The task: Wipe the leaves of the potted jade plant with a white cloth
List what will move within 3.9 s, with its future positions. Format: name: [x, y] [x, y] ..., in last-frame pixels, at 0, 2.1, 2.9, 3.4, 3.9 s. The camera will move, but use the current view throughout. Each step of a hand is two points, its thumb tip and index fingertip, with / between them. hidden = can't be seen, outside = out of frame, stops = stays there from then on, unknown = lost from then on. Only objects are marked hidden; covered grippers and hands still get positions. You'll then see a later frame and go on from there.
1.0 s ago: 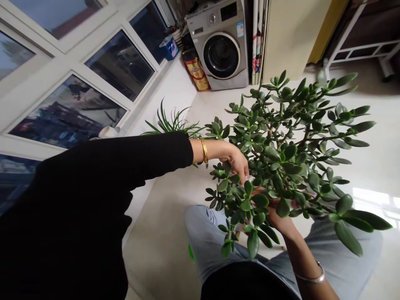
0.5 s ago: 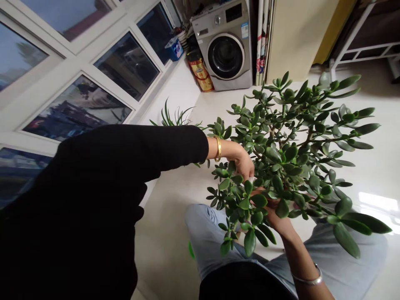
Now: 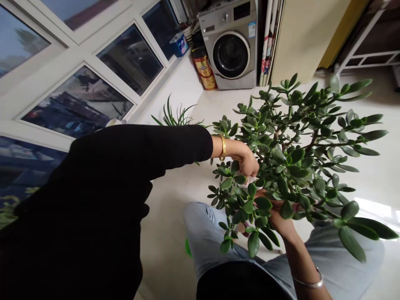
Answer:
white cloth: [252, 180] [264, 188] [263, 185] [264, 186] [266, 176]
left hand: [241, 186]/[245, 185] [253, 186]/[258, 193] [249, 186]/[260, 190] [249, 187]/[260, 191] [256, 178]/[260, 182]

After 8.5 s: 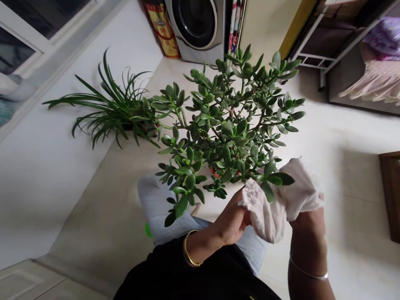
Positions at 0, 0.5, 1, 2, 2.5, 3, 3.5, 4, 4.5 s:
white cloth: [280, 200] [277, 196] [275, 198] [274, 199] [276, 200] [278, 205] [279, 206] [264, 204] [268, 184]
left hand: [267, 201]/[266, 195] [278, 198]/[273, 200] [276, 195]/[271, 200] [265, 190]/[263, 201] [275, 206]/[274, 199] [274, 209]/[274, 209] [279, 214]/[268, 217] [246, 214]/[244, 207] [262, 199]/[251, 193]
right hand: [280, 190]/[283, 187] [271, 190]/[280, 180] [278, 195]/[278, 187] [284, 196]/[281, 193] [278, 192]/[279, 188] [283, 194]/[282, 192] [287, 192]/[290, 188] unknown

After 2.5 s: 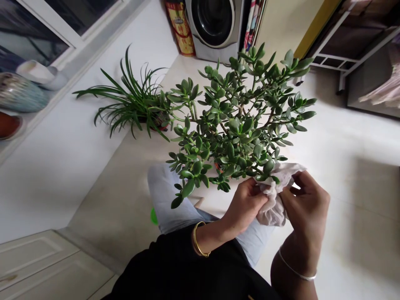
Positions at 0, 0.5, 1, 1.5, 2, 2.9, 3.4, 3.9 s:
white cloth: [276, 192] [278, 195] [278, 197] [264, 194] [270, 176] [267, 162] [271, 163] [270, 165]
left hand: [275, 196]/[274, 191] [273, 198]/[273, 198] [277, 202]/[267, 206] [246, 201]/[244, 196] [261, 186]/[252, 182] [258, 170]/[261, 172] [253, 170]/[254, 175] [255, 171]/[257, 176]
right hand: [278, 185]/[280, 181] [284, 187]/[283, 186] [288, 185]/[291, 182] unknown

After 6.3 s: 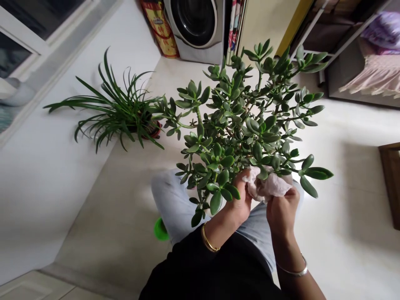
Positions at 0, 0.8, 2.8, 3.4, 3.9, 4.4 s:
white cloth: [267, 185] [276, 187] [269, 188] [274, 186] [271, 189] [268, 181]
left hand: [254, 167]/[259, 170] [273, 172]/[271, 172] [249, 177]/[253, 172] [267, 167]/[269, 172] [253, 176]/[261, 173] [248, 164]/[243, 160]
right hand: [264, 181]/[266, 184] [270, 180]/[273, 180] [270, 176]/[271, 168] [270, 179]/[272, 176] [271, 178]/[274, 177] [270, 178]/[272, 171]

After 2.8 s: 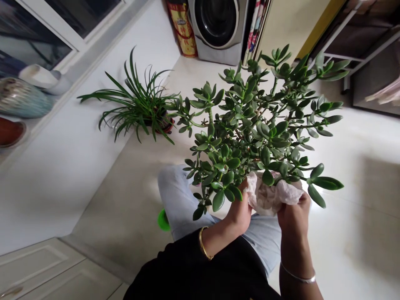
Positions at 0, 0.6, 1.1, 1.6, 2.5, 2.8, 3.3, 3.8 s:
white cloth: [273, 193] [278, 192] [274, 194] [272, 186] [276, 186] [277, 188] [272, 183] [277, 185]
left hand: [253, 180]/[258, 176] [272, 172]/[273, 177] [257, 179]/[265, 177] [254, 167]/[249, 163] [258, 166]/[256, 166] [268, 169]/[258, 165] [256, 171]/[250, 162] [268, 169]/[260, 165]
right hand: [275, 182]/[277, 174] [274, 185]/[277, 182] [275, 184]/[279, 183] [275, 184]/[277, 177] [280, 183]/[281, 180] [278, 183]/[280, 176] [277, 183]/[277, 179] [277, 183]/[277, 181]

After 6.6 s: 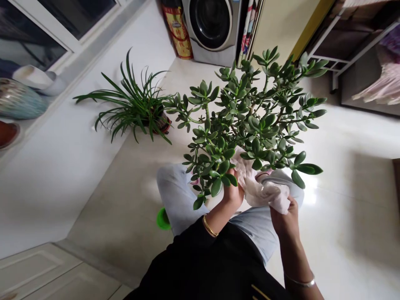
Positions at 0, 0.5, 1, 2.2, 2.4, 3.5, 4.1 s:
white cloth: [261, 187] [275, 182] [277, 172] [273, 186] [276, 181] [276, 181] hidden
left hand: [235, 161]/[244, 164] [267, 176]/[261, 169] [267, 165]/[266, 163] [258, 175]/[261, 176] [260, 169]/[258, 171] [265, 167]/[259, 165] [280, 224]/[291, 210]
right hand: [264, 195]/[267, 189] [271, 175]/[276, 174] [270, 166]/[270, 165] [278, 181]/[279, 177] [274, 175]/[278, 172] [281, 175]/[282, 172] unknown

